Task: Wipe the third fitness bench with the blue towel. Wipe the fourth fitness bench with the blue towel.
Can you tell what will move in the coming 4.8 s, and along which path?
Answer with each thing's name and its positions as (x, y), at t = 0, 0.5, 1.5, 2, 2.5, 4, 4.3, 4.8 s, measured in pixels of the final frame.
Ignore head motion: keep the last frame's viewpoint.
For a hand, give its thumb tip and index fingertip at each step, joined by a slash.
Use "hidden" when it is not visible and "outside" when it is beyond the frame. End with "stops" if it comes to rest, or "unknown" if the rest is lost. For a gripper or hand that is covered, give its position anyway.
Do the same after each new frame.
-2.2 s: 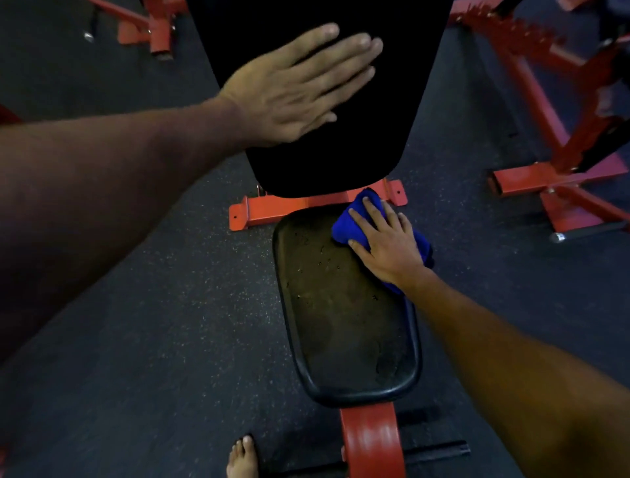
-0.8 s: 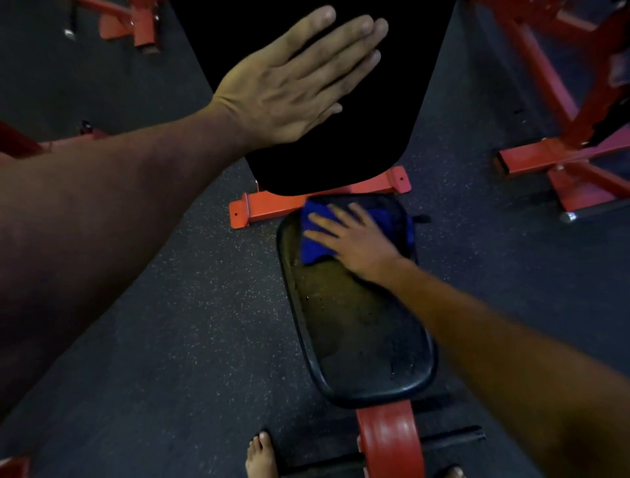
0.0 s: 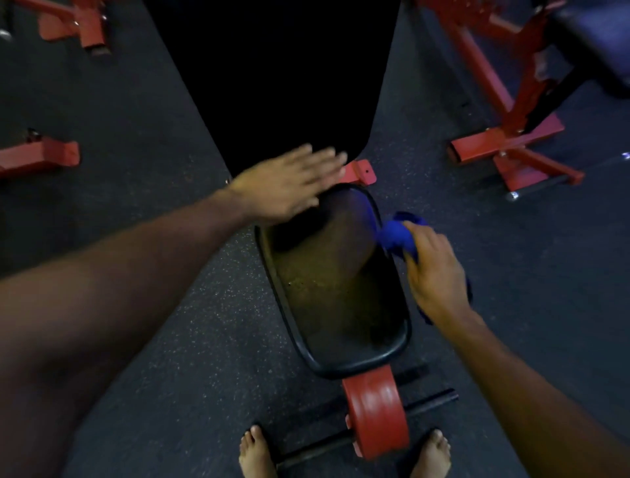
blue towel: (408, 246) (379, 283) (338, 309) (304, 293) (312, 353) hidden hidden outside
left hand: (319, 193)/(343, 161) (330, 240)/(344, 217) (328, 241)/(342, 217) (310, 231)/(320, 203) (257, 294)/(290, 262) unknown
right hand: (407, 253)/(405, 225) (326, 306)/(323, 273) (327, 335)/(309, 300) (271, 322)/(256, 294) (304, 290)/(278, 259) unknown

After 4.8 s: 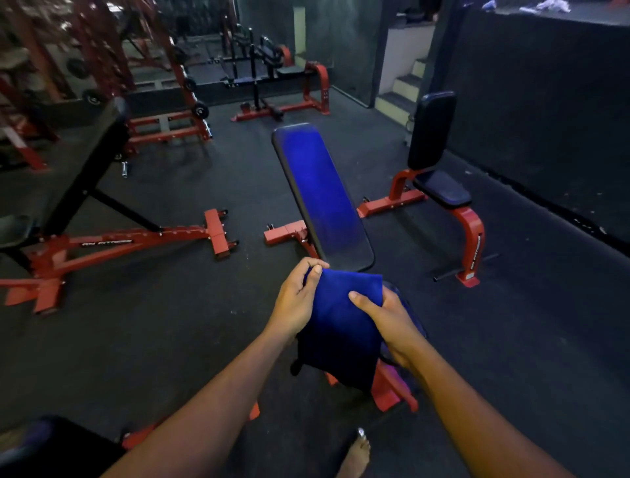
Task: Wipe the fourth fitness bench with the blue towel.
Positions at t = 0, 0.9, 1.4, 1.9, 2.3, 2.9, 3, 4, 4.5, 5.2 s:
blue towel: (340, 325) (344, 148) (333, 126) (334, 122) (318, 130) (326, 146) (327, 148) (319, 134) (330, 148) (308, 127)
left hand: (318, 267)/(330, 273) (297, 146)/(289, 131) (299, 135)/(292, 122) (304, 146)/(294, 136) (303, 147)/(295, 136) (306, 145)/(300, 133) (306, 145)/(300, 133) (307, 145)/(301, 132) (307, 145)/(301, 133) (305, 149)/(298, 139)
right hand: (350, 295)/(349, 288) (347, 128)/(348, 128) (335, 109)/(338, 110) (330, 110)/(332, 111) (314, 122)/(314, 124) (324, 142)/(323, 136) (325, 142)/(324, 137) (317, 124)/(315, 122) (328, 136)/(326, 134) (297, 121)/(293, 121)

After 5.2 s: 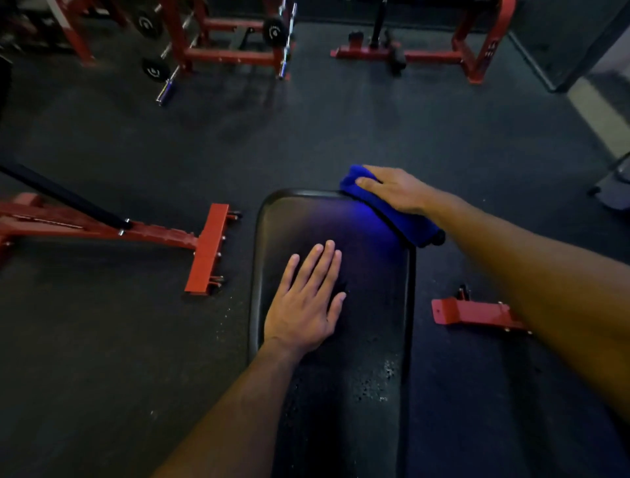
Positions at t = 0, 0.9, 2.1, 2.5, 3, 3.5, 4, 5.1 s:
blue towel: (388, 207) (300, 197) (449, 318) (408, 369) (406, 396) (407, 443) (403, 384) (401, 469)
left hand: (337, 290)/(330, 251) (338, 292)/(329, 252) (339, 301)/(337, 255) (341, 301)/(338, 256) (340, 301)/(337, 256) (339, 301)/(338, 256) (337, 300)/(337, 256) (362, 376)/(368, 330)
right hand: (359, 183)/(352, 171) (271, 190)/(271, 188) (458, 298)/(451, 284) (416, 337)/(410, 318) (415, 359)/(407, 345) (415, 409)/(406, 390) (414, 362)/(411, 347) (414, 457)/(416, 433)

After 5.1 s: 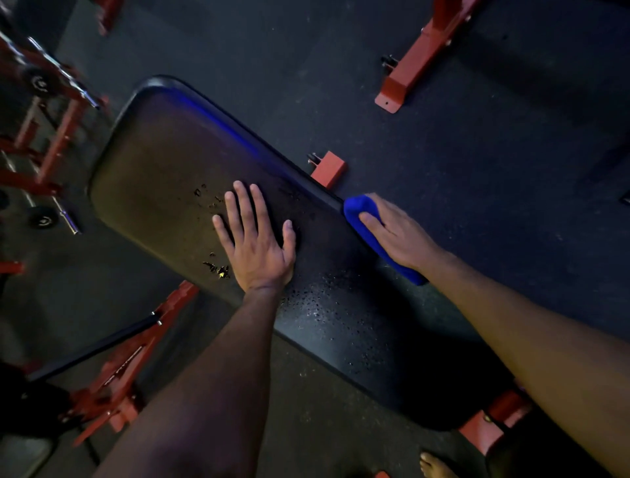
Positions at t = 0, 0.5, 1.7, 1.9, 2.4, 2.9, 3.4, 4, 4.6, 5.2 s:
blue towel: (377, 237) (373, 231) (412, 267) (462, 272) (467, 288) (515, 344) (467, 290) (477, 297) (451, 274) (90, 180)
left hand: (282, 221)/(245, 190) (282, 222)/(245, 190) (284, 224)/(248, 190) (279, 221)/(243, 186) (352, 261)/(313, 236) (354, 260)/(315, 234) (353, 262)/(314, 236) (353, 261)/(314, 236) (333, 264)/(291, 237) (270, 259)/(228, 241)
right hand: (372, 221)/(368, 205) (354, 203)/(354, 189) (396, 242)/(390, 228) (454, 243)/(446, 228) (446, 267)/(444, 251) (506, 312)/(504, 301) (451, 278)/(452, 263) (465, 271)/(465, 258) (425, 233)/(422, 228) (35, 180)/(29, 161)

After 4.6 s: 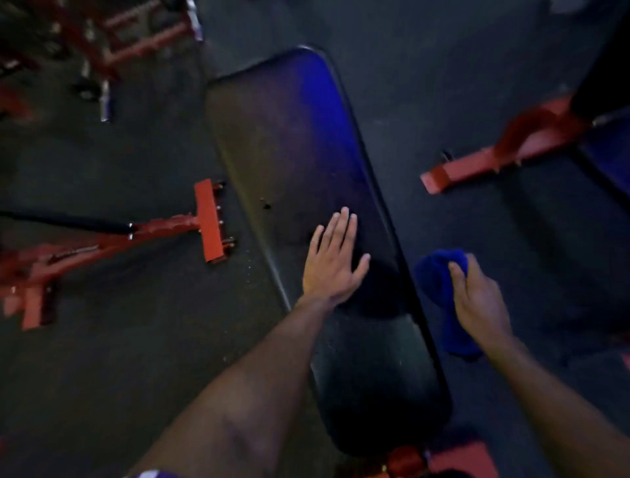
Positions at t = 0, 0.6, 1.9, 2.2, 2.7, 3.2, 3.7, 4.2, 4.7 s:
blue towel: (446, 296) (243, 76) (200, 134) (206, 157) (211, 172) (216, 188) (259, 154) (298, 295) (259, 267)
left hand: (356, 248)/(338, 210) (310, 217)/(288, 185) (311, 240)/(285, 210) (310, 240)/(286, 211) (312, 242)/(287, 212) (312, 243)/(287, 212) (278, 251)/(268, 210) (246, 172)/(261, 138) (240, 164)/(256, 129)
right hand: (445, 255)/(441, 254) (213, 50)/(213, 37) (210, 185)/(213, 164) (214, 182)/(215, 162) (225, 198)/(217, 184) (220, 223)/(222, 208) (250, 137)/(262, 132) (322, 265)/(330, 277) (295, 269)/(284, 269)

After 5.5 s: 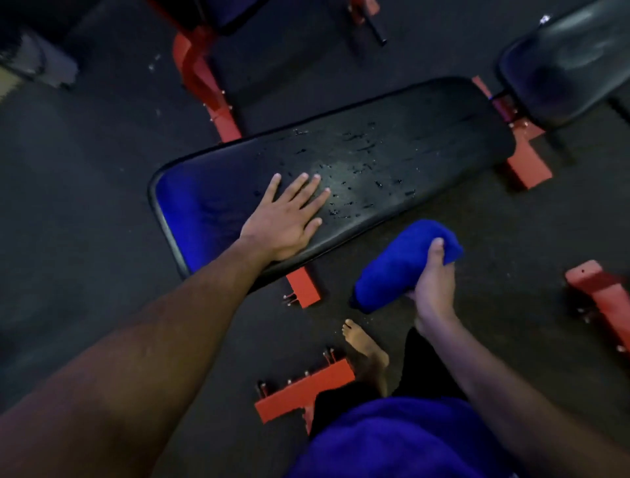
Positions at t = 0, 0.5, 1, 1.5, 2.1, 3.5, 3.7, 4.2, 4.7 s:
blue towel: (404, 264) (347, 236) (373, 230) (395, 220) (380, 229) (464, 186) (432, 200) (481, 175) (468, 183)
left hand: (319, 218)/(325, 188) (318, 216)/(325, 186) (318, 216)/(326, 185) (319, 215)/(327, 184) (320, 216)/(328, 185) (409, 165)/(415, 140) stops
right hand: (439, 238)/(426, 245) (369, 224)/(385, 229) (391, 220)/(399, 227) (417, 211)/(426, 215) (399, 214)/(405, 220) (482, 177)/(484, 182) (457, 184)/(452, 194) (507, 163)/(509, 174) (493, 170)/(494, 178)

